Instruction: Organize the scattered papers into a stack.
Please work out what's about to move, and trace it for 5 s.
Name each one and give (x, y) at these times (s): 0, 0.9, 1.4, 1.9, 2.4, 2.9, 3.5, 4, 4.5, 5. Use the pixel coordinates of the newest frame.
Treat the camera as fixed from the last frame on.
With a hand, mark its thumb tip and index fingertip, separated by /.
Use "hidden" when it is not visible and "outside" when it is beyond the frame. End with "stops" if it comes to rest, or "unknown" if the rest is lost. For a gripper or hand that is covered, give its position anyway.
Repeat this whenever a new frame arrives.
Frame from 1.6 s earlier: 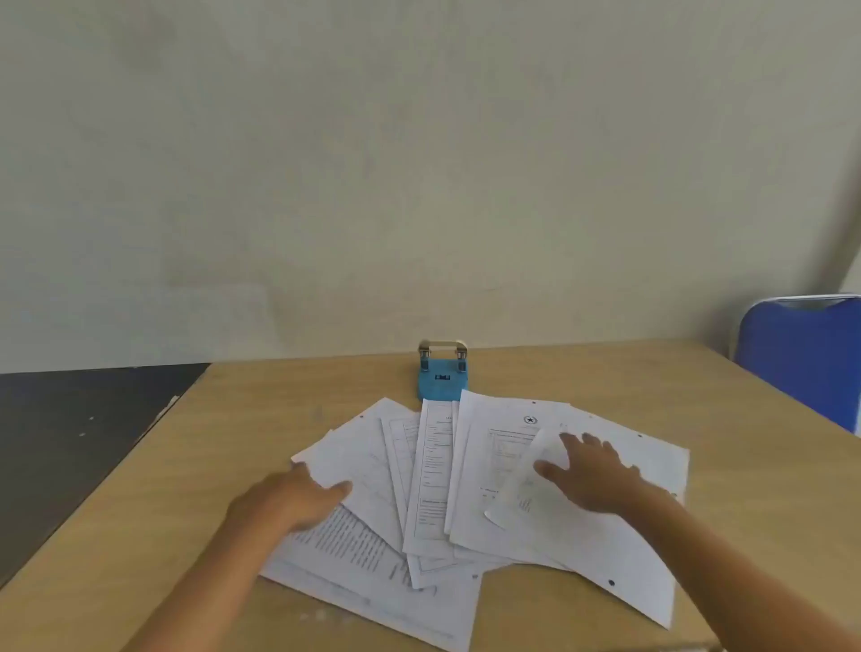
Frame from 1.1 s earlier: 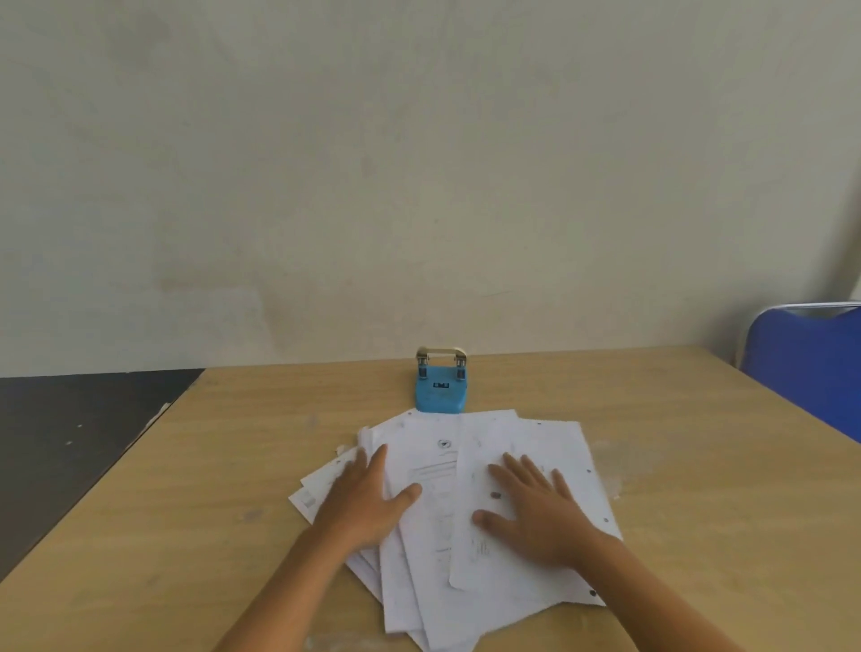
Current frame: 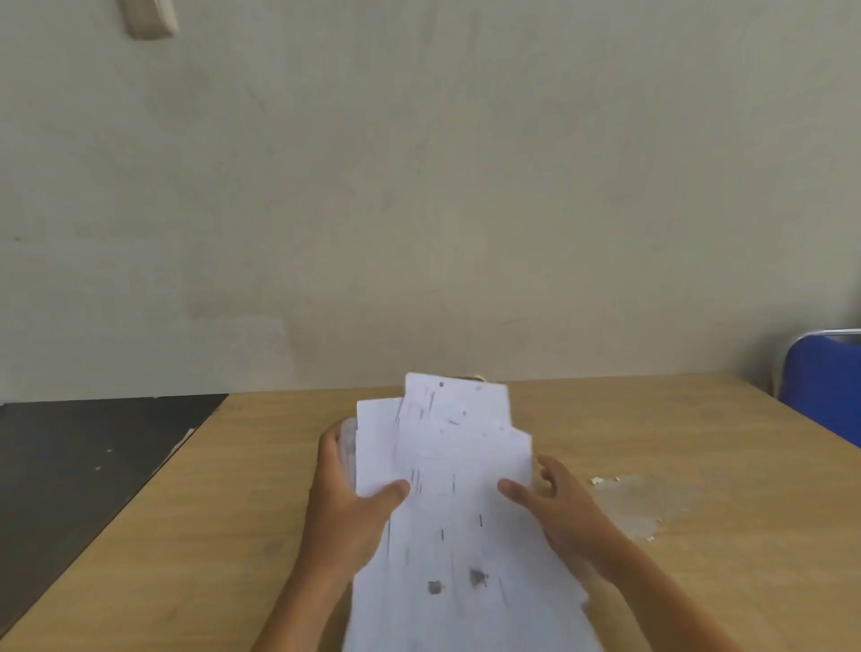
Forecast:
stack of white printed papers: (455, 524) (477, 447) (477, 440) (483, 469) (479, 459) (477, 445) (476, 450) (477, 424) (477, 423) (460, 493)
left hand: (408, 483)/(366, 417) (404, 382)/(358, 361) (418, 390)/(411, 368) (413, 393)/(380, 342) (427, 374)/(420, 339) (412, 392)/(410, 383) (410, 418)/(408, 411) (412, 431)/(411, 416) (410, 430)/(404, 422) (407, 491)/(404, 480)
right hand: (499, 482)/(531, 455) (555, 402)/(575, 366) (537, 391)/(549, 344) (554, 401)/(560, 368) (539, 384)/(573, 305) (552, 401)/(550, 380) (538, 429)/(541, 404) (538, 435)/(544, 403) (529, 447)/(529, 408) (487, 540)/(490, 519)

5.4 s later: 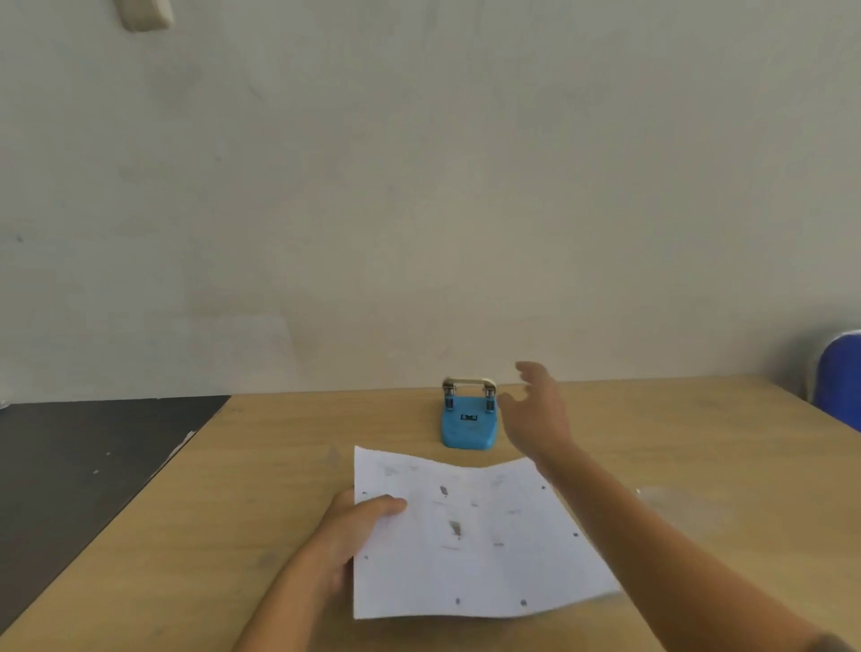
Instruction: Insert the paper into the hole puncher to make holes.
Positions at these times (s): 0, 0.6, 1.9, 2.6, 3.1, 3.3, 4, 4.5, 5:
stack of white printed papers: (471, 535) (472, 546) (477, 568) (478, 570) (473, 572) (475, 573) (476, 570) (478, 571) (484, 570)
blue hole puncher: (470, 417) (467, 430) (474, 483) (474, 483) (453, 498) (452, 501) (490, 474) (455, 497) (468, 514)
left hand: (400, 509)/(404, 505) (418, 511)/(415, 494) (409, 552)/(409, 545) (408, 549)/(412, 536) stops
right hand: (505, 396)/(519, 364) (492, 398)/(461, 384) (518, 536)/(513, 508) (428, 401)/(424, 404) (399, 461)/(428, 495) (399, 463)/(435, 489) (402, 490)/(422, 451) (410, 425)/(434, 452) (544, 496)/(525, 478)

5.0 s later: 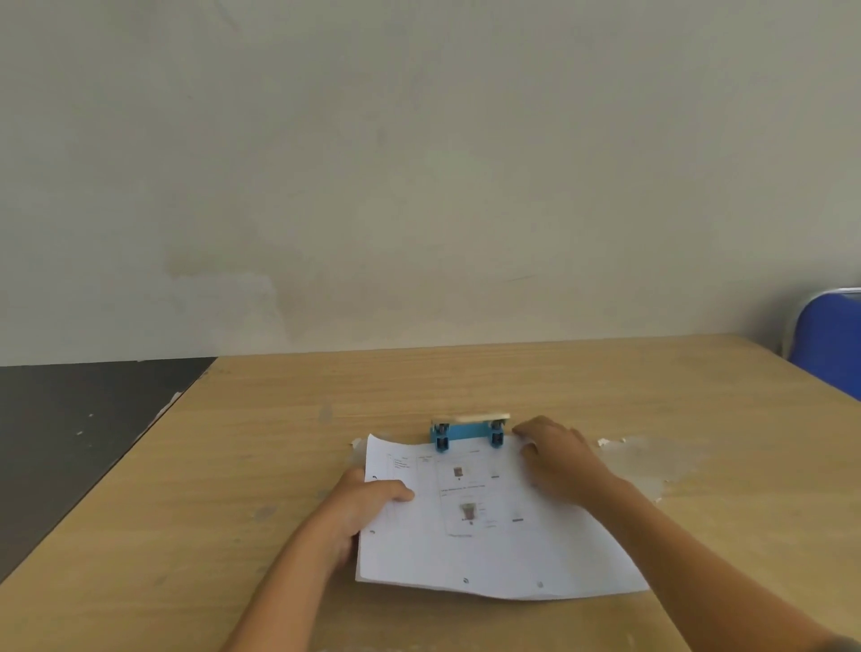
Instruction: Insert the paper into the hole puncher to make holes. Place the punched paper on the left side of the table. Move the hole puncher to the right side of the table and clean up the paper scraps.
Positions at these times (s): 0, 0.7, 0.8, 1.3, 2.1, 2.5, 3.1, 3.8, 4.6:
stack of white printed papers: (478, 515) (484, 551) (481, 543) (480, 448) (420, 434) (256, 436) (310, 500) (312, 508) (312, 508)
blue hole puncher: (470, 432) (470, 432) (470, 432) (470, 432) (470, 432) (470, 432) (442, 504) (474, 466) (583, 441)
left hand: (407, 498)/(410, 486) (403, 525)/(408, 502) (404, 513)/(404, 486) (393, 461)/(383, 436) (344, 454)/(320, 421) (239, 495)/(215, 491) (307, 534)/(286, 545) (300, 525)/(274, 526) (433, 451)/(445, 444)
right hand: (535, 446)/(516, 431) (539, 471)/(540, 473) (549, 456)/(550, 457) (575, 429)/(588, 397) (542, 435)/(545, 409) (481, 447)/(471, 399) (470, 452)/(444, 422) (494, 403)/(487, 423) (594, 395)/(576, 394)

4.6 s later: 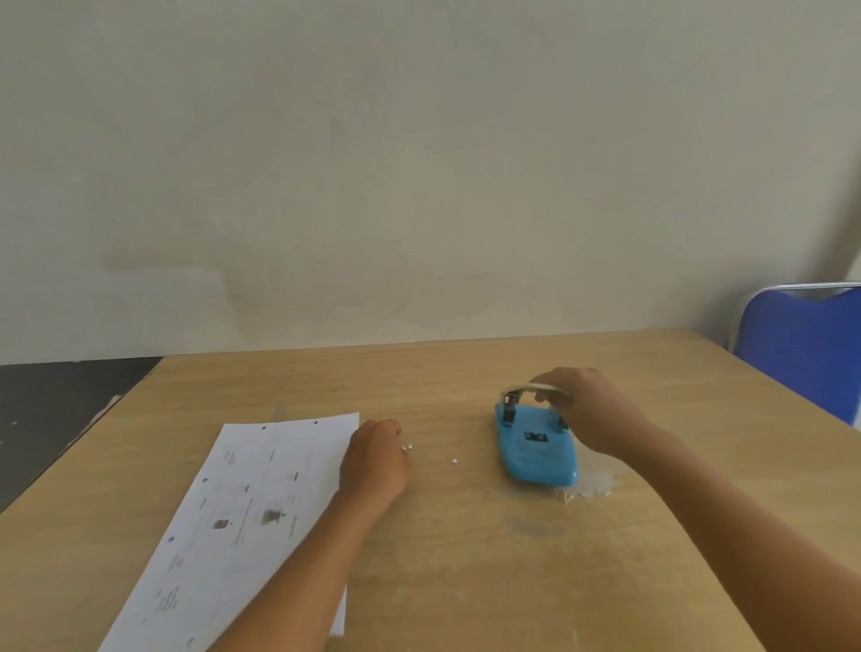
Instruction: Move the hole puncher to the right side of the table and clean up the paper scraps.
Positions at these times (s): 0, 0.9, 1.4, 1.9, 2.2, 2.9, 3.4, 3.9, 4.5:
blue hole puncher: (535, 438) (532, 437) (532, 437) (532, 437) (532, 437) (532, 437) (532, 437) (532, 437) (432, 462)
left hand: (388, 451)/(401, 444) (415, 448)/(429, 436) (389, 449)/(402, 437) (500, 462)/(522, 446) outside outside outside (539, 478)/(546, 450) (359, 417)/(365, 396)
right hand: (548, 392)/(531, 391) (450, 446)/(437, 436) (439, 445)/(422, 446) (518, 454)/(511, 451) (835, 650)/(846, 646) outside outside (534, 409)/(515, 365) (413, 410)/(398, 409)

